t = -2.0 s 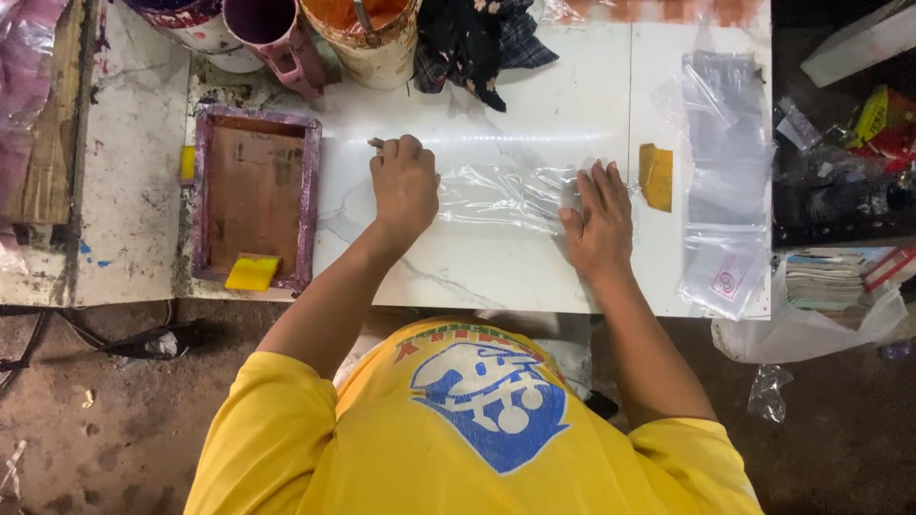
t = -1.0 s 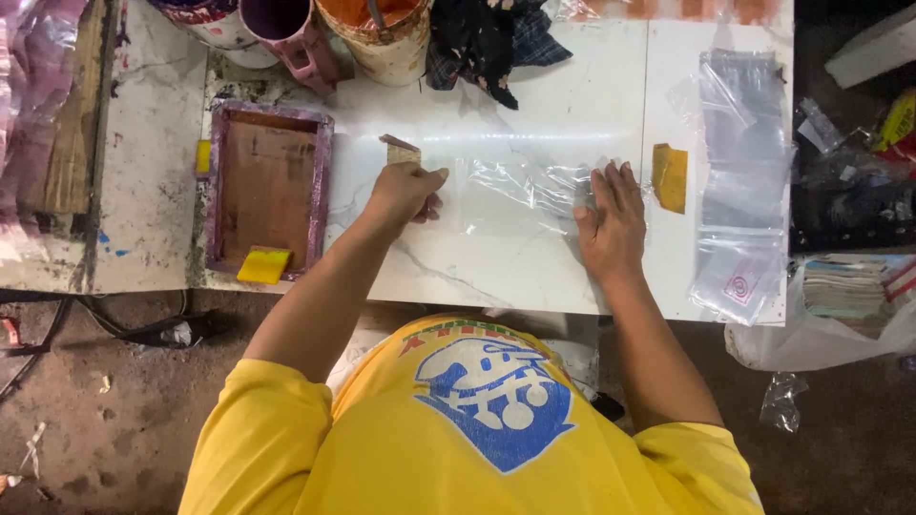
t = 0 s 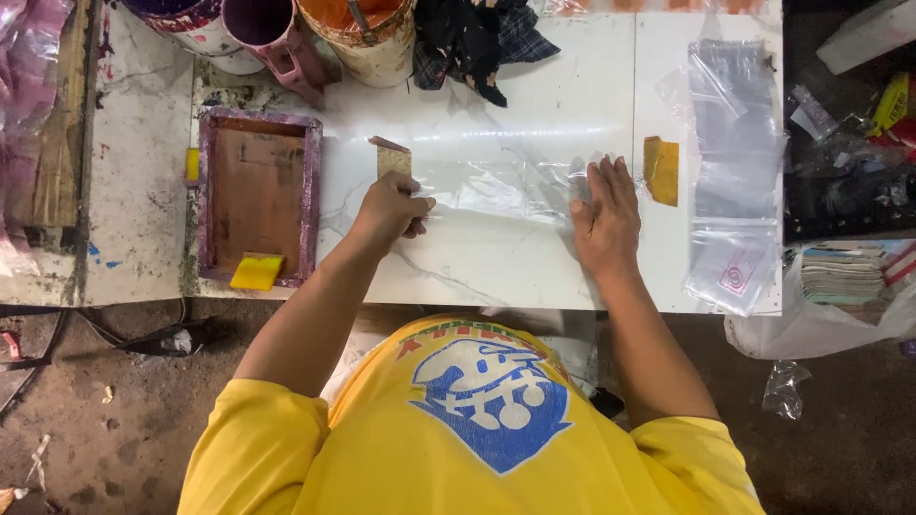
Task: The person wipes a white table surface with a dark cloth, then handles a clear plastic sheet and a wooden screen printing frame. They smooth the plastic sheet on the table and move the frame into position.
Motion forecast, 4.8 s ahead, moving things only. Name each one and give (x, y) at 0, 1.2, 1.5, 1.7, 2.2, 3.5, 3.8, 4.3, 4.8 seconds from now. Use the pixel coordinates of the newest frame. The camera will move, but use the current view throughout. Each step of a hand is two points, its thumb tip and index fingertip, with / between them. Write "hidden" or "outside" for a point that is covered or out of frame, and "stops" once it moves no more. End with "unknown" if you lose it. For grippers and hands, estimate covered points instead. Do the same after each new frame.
clear plastic sheet: (518, 193) (521, 199) (520, 201) (519, 202) (499, 187) stops
wooden screen printing frame: (259, 197) (259, 197) (259, 197) (259, 197) (259, 197) (264, 187) (329, 197) (541, 194) (598, 192)
yellow squeegee: (255, 272) (255, 272) (255, 272) (255, 272) hidden (273, 271) (341, 282) (533, 273) (596, 268)
left hand: (423, 209)/(416, 193) (479, 252)/(444, 194) (476, 254)/(436, 194) (476, 247)/(435, 186) (282, 200)/(242, 177) (209, 224)/(201, 217) (279, 239)/(270, 233) (476, 227)/(474, 214) (535, 231)/(530, 219)
right hand: (575, 201)/(591, 166) (570, 225)/(607, 186) (576, 232)/(620, 194) (589, 224)/(635, 185) (496, 260)/(510, 221) (334, 260)/(331, 213) (394, 260)/(391, 220) (598, 257)/(597, 228) (667, 247)/(658, 219)

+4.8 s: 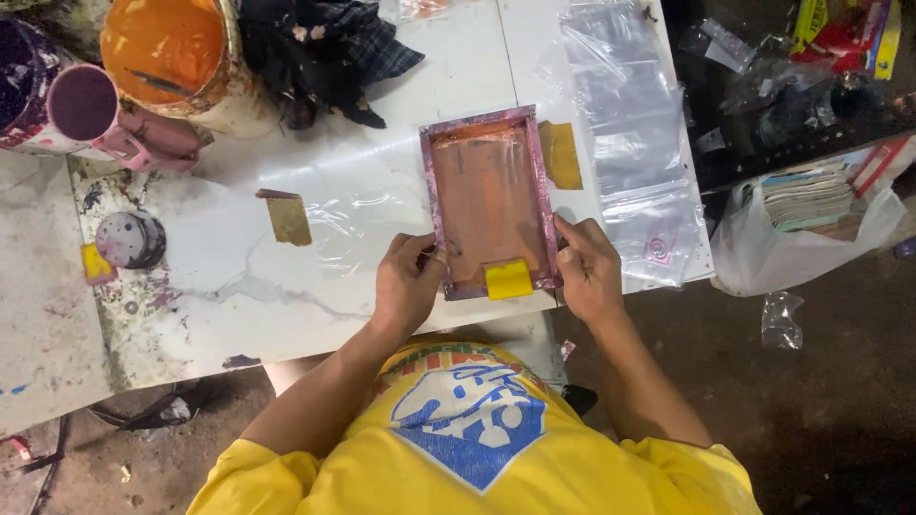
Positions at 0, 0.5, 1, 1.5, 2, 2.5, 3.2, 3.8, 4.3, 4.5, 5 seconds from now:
wooden screen printing frame: (490, 203) (491, 202) (495, 199) (535, 188) (527, 193) (525, 196) (520, 190) stops
yellow squeegee: (508, 279) (508, 280) (512, 278) (556, 268) (548, 274) (545, 276) (543, 267) stops
left hand: (440, 255)/(436, 242) (439, 258)/(434, 245) (441, 255)/(438, 242) (477, 250)/(478, 228) (472, 253)/(470, 233) stops
right hand: (569, 245)/(558, 215) (566, 248)/(556, 216) (569, 247)/(560, 218) (614, 237)/(601, 206) (610, 244)/(595, 212) (605, 244)/(595, 214) (597, 237)/(590, 208) (595, 231)/(591, 204) (595, 231)/(589, 203) (595, 230)/(588, 204) (585, 231)/(587, 206)

